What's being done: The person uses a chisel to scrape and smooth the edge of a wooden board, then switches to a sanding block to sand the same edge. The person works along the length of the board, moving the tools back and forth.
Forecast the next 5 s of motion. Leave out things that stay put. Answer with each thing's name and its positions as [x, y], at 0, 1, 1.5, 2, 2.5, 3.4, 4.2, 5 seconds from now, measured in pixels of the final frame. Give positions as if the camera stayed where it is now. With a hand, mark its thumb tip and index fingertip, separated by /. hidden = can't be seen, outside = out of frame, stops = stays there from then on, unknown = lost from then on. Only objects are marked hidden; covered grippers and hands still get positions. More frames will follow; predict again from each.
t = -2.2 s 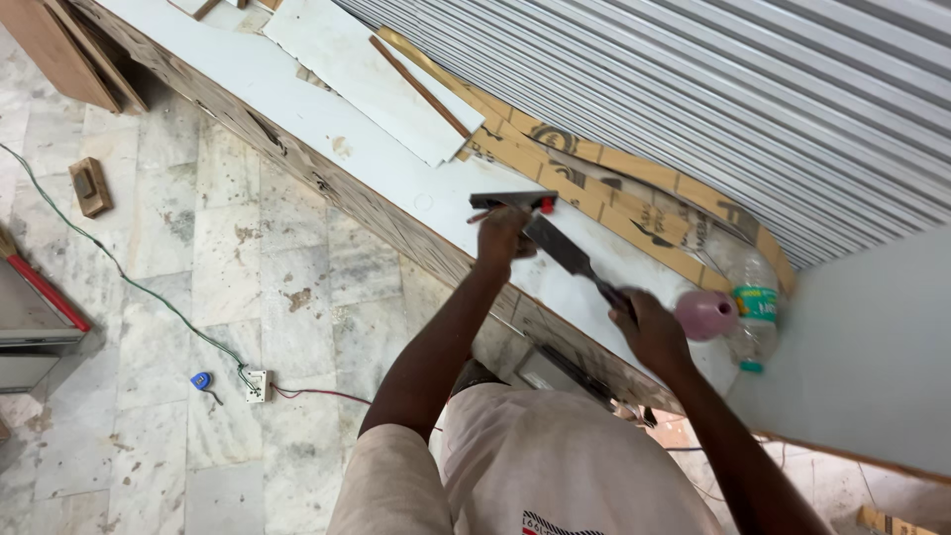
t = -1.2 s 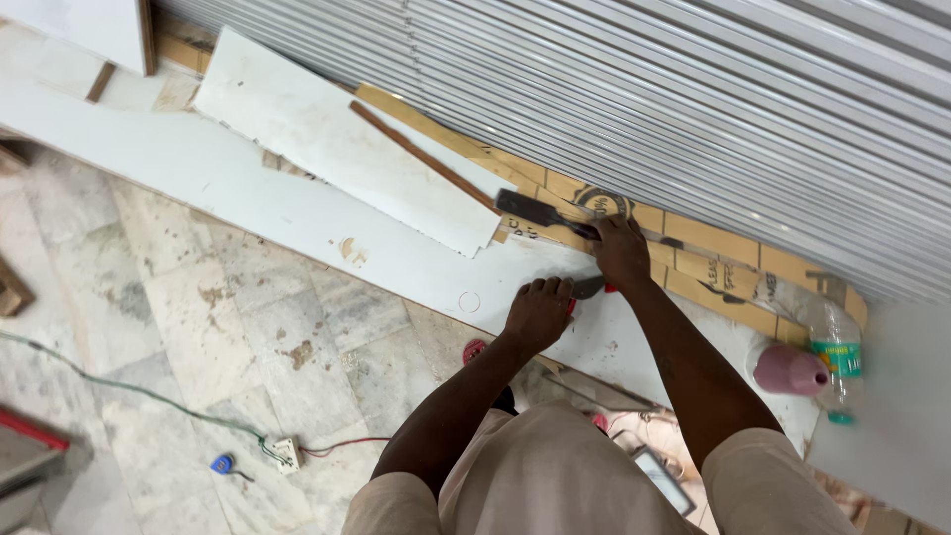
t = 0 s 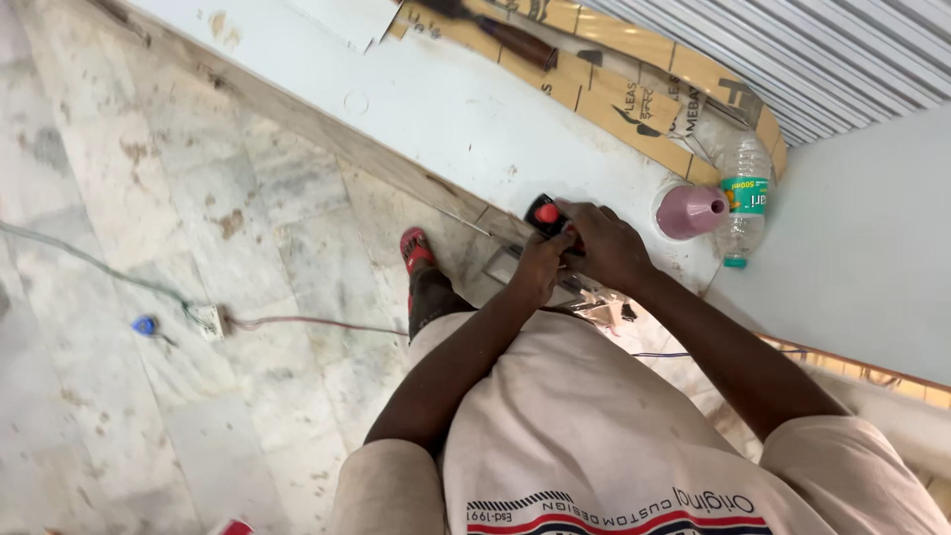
black hand plane with red knob: [563, 230] [578, 248] [358, 124] [399, 140] [515, 208] [489, 194] [302, 85] [358, 120]
left hand: [571, 237]/[572, 233] [581, 254]/[576, 257] [362, 135]/[340, 132] [408, 153]/[395, 157] [530, 225]/[514, 225] [501, 209]/[462, 210] [314, 97]/[281, 105] [370, 138]/[338, 139]
right hand: [567, 260]/[560, 202] [586, 271]/[564, 235] [360, 139]/[324, 104] [407, 161]/[369, 128] [517, 227]/[488, 205] [497, 212]/[466, 188] [307, 95]/[268, 74] [371, 135]/[338, 117]

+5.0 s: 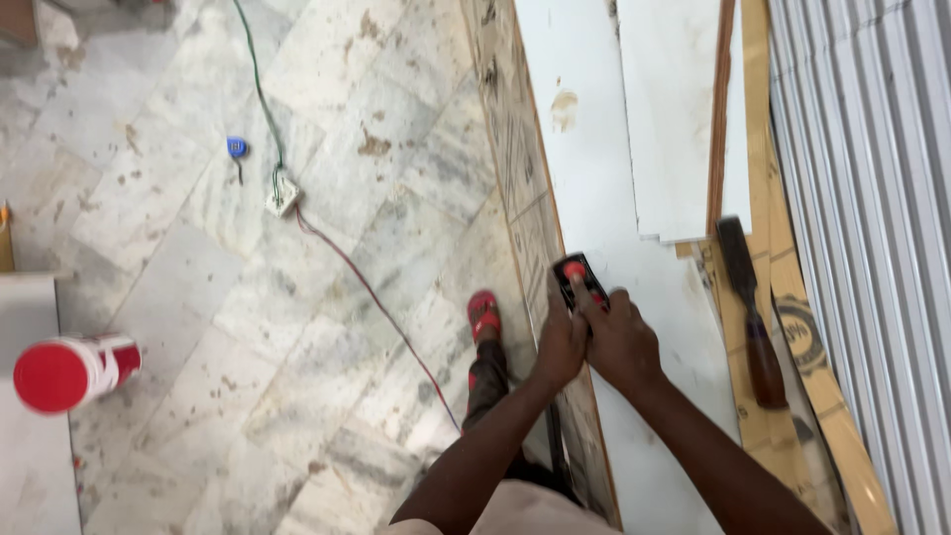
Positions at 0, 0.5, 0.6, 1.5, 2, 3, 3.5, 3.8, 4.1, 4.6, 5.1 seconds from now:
black hand plane with red knob: [585, 294] [549, 104] [562, 184] [539, 75] [588, 333] [557, 148] [577, 274] [544, 107] [539, 46] [606, 328] outside
left hand: [578, 314]/[549, 276] [541, 111]/[510, 78] [558, 197]/[527, 158] [534, 74]/[506, 39] [585, 347]/[553, 308] [553, 158]/[529, 127] [573, 293]/[541, 257] [540, 114]/[508, 85] [534, 56]/[503, 30] [604, 342]/[557, 298] outside/[617, 507]
right hand: [585, 322]/[576, 283] [547, 120]/[539, 77] [564, 214]/[557, 171] [538, 86]/[534, 43] [590, 366]/[581, 323] [557, 174]/[555, 135] [577, 305]/[569, 260] [545, 129]/[534, 88] [539, 61]/[530, 19] [600, 366]/[603, 318] outside/[645, 534]

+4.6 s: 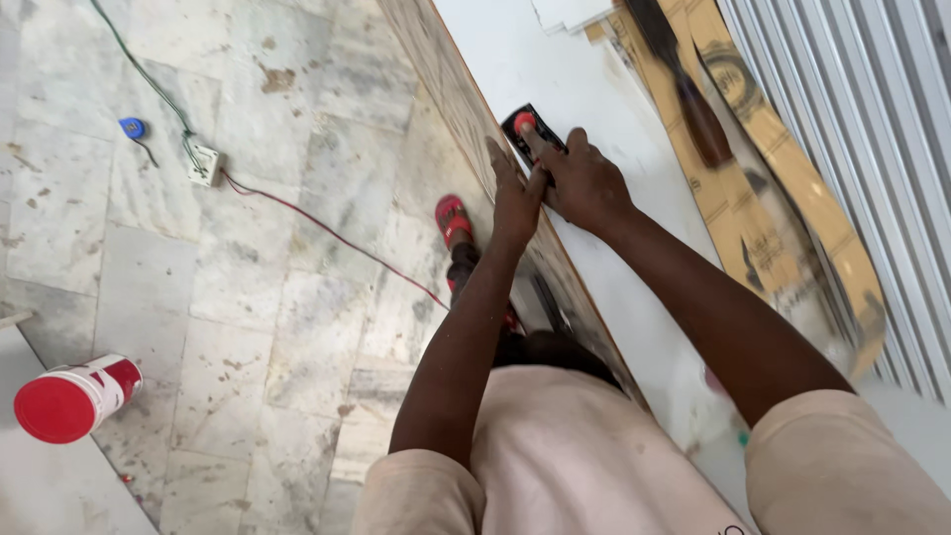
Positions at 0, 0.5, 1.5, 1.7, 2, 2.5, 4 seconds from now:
black hand plane with red knob: [538, 146] [637, 339] [596, 288] [639, 386] [603, 309] [581, 262] [567, 228]
left hand: [542, 164]/[486, 138] [636, 363]/[606, 326] [602, 301]/[572, 274] [643, 406]/[611, 370] [605, 319]/[584, 300] [580, 266]/[555, 244] [561, 229]/[527, 204]
right hand: [541, 183]/[527, 128] [634, 387]/[630, 331] [605, 329]/[588, 289] [647, 426]/[629, 387] [608, 350]/[595, 307] [590, 303]/[579, 270] [585, 269]/[565, 222]

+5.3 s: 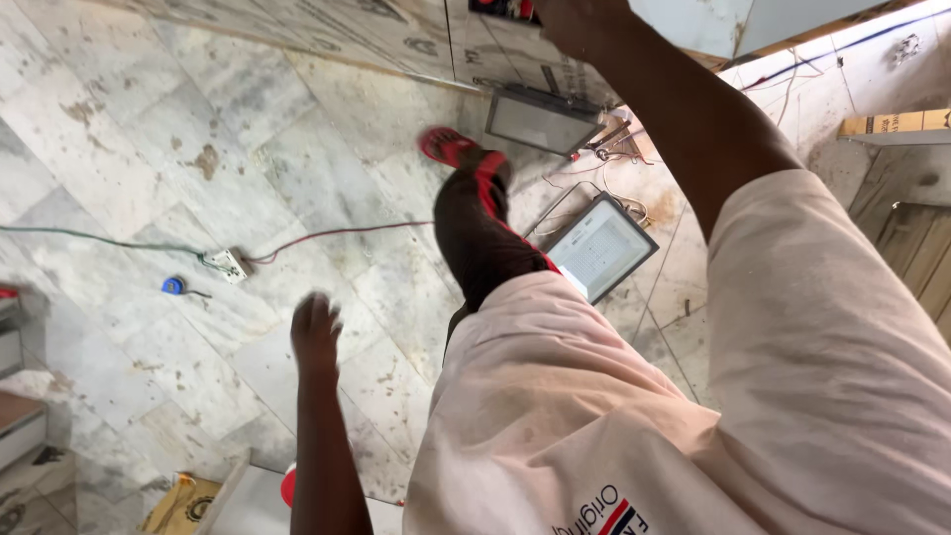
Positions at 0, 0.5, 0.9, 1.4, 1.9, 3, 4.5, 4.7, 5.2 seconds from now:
black hand plane with red knob: [513, 7] [518, 7] [523, 7] [529, 7] [536, 10] [547, 1] outside outside outside
left hand: [319, 304]/[321, 294] [478, 185]/[476, 169] [416, 215]/[413, 200] [559, 67]/[519, 67] [554, 7]/[497, 50] [558, 7]/[500, 23] outside outside/[446, 13] outside/[414, 9]

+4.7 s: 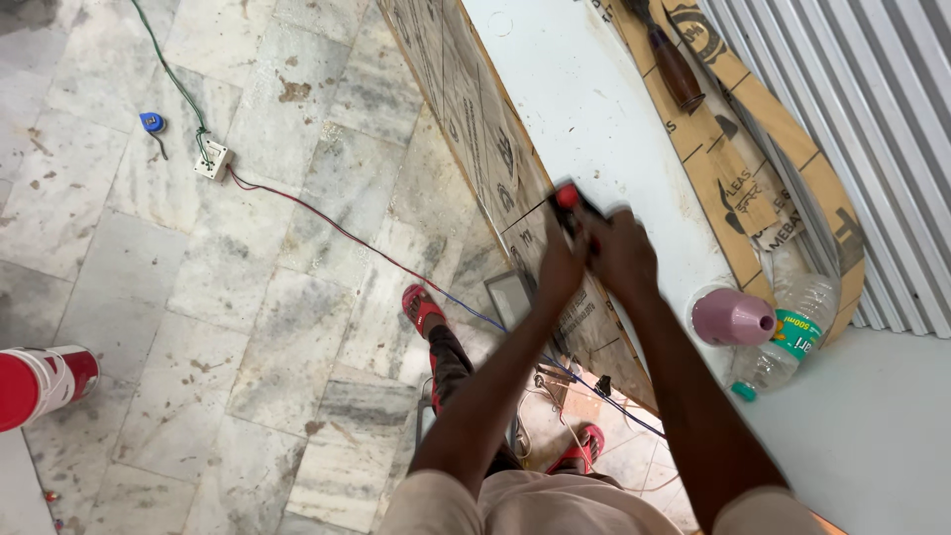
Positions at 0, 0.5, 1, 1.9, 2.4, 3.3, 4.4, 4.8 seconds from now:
black hand plane with red knob: [580, 218] [560, 186] [613, 293] [613, 293] [534, 120] [534, 111] [579, 192] [606, 281]
left hand: [585, 233]/[544, 201] [564, 202]/[529, 178] [617, 311]/[578, 274] [615, 312]/[577, 276] [541, 133]/[504, 111] [539, 124]/[501, 106] [580, 209]/[540, 181] [606, 294]/[574, 257]
right hand: [585, 247]/[577, 211] [563, 205]/[556, 180] [615, 313]/[610, 279] [613, 314]/[607, 282] [538, 149]/[533, 116] [537, 133]/[528, 101] [576, 219]/[574, 180] [605, 307]/[602, 277]

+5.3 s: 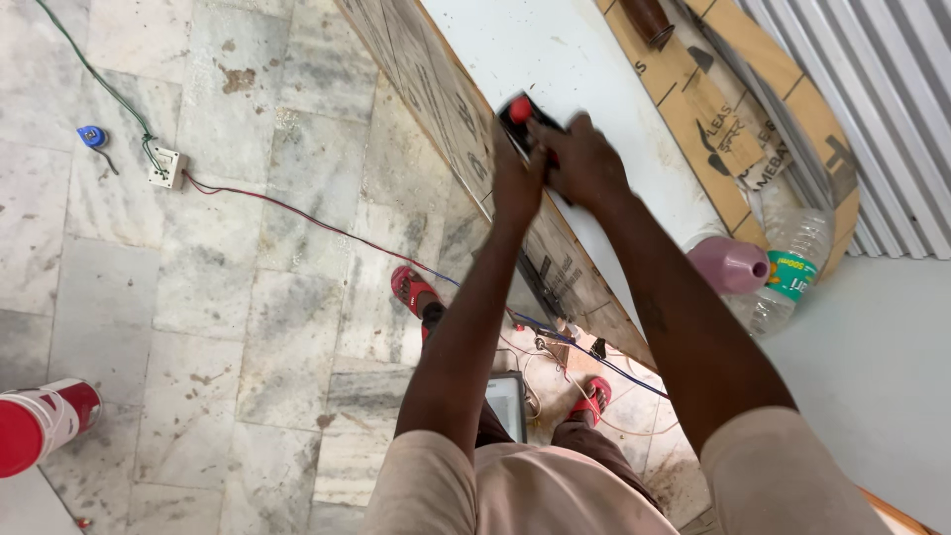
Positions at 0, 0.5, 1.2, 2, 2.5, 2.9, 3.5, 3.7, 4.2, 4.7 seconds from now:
black hand plane with red knob: [533, 134] [596, 259] [585, 224] [593, 260] [587, 246] [604, 263] [633, 311] [626, 299] [524, 145] [540, 172]
left hand: [540, 145]/[494, 115] [597, 277]/[561, 242] [591, 242]/[546, 214] [599, 277]/[564, 245] [598, 266]/[565, 234] [608, 284]/[580, 244] [633, 336]/[606, 294] [625, 324]/[596, 280] [529, 162]/[491, 127] [544, 192]/[504, 163]
right hand: [539, 164]/[534, 128] [600, 286]/[591, 257] [592, 257]/[581, 216] [600, 293]/[591, 267] [598, 275]/[590, 231] [616, 290]/[612, 251] [645, 340]/[638, 302] [633, 328]/[625, 290] [534, 163]/[520, 137] [546, 207]/[532, 163]

